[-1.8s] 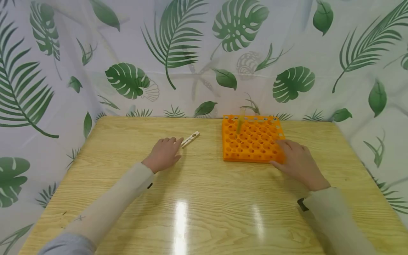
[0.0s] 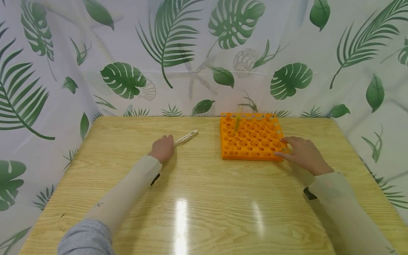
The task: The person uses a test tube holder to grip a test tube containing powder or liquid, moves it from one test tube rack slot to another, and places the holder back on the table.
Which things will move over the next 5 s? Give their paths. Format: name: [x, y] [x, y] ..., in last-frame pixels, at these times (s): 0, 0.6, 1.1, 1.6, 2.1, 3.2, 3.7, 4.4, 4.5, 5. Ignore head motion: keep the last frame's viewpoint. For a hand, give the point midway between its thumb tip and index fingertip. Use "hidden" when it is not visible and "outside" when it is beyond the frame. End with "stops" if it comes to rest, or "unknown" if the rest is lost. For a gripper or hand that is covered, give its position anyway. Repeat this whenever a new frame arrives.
wooden test tube holder clamp: [182, 140] [186, 134] [194, 133] [203, 131] [195, 129] [199, 134] stops
left hand: [180, 143] [183, 138] [189, 139] [198, 138] [191, 137] [199, 140] stops
right hand: [278, 146] [276, 147] [273, 148] [270, 148] [270, 148] [268, 147] [268, 147] [261, 147] stops

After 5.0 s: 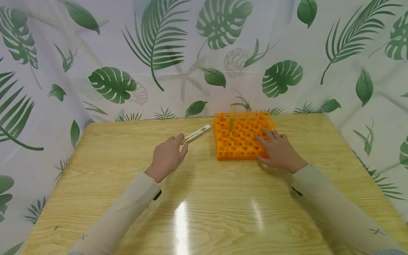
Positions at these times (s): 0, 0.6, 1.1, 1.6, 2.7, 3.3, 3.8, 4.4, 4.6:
wooden test tube holder clamp: [193, 136] [194, 135] [194, 136] [192, 134] [194, 126] [202, 110] [212, 100] [222, 100] [224, 101]
left hand: [194, 142] [194, 141] [195, 142] [193, 142] [192, 139] [199, 125] [209, 116] [219, 113] [220, 115]

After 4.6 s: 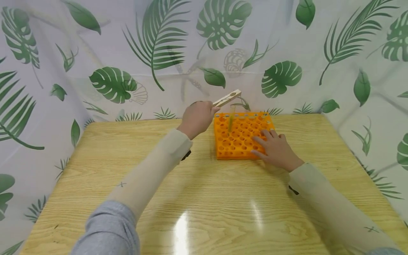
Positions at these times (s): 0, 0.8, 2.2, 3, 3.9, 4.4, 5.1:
wooden test tube holder clamp: [224, 101] [226, 104] [224, 109] [224, 114] [223, 123] [223, 125] [221, 127]
left hand: [220, 114] [221, 116] [218, 120] [219, 125] [220, 133] stops

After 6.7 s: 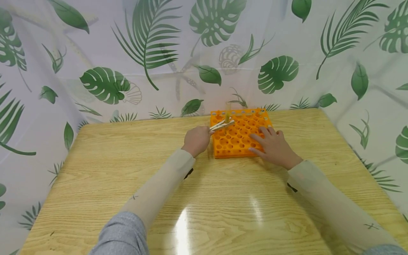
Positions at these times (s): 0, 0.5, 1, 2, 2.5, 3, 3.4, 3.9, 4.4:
test tube with yellow-green contents: [228, 118] [228, 117] [228, 117] [229, 113] [229, 111] [230, 110] [230, 110] [229, 112] [228, 115]

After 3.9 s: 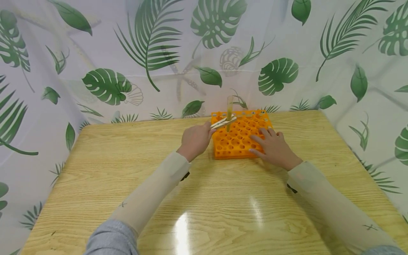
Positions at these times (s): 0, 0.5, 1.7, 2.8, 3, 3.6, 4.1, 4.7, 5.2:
wooden test tube holder clamp: [220, 124] [220, 126] [215, 131] [212, 136] [212, 137] [210, 139] [211, 139] [212, 143] [210, 145]
test tube with yellow-green contents: [229, 113] [229, 116] [224, 121] [221, 126] [221, 127] [220, 129] [220, 130] [221, 133] [220, 134]
left hand: [217, 133] [217, 134] [213, 140] [210, 144] [210, 145] [208, 147] [208, 148] [209, 151] [208, 152]

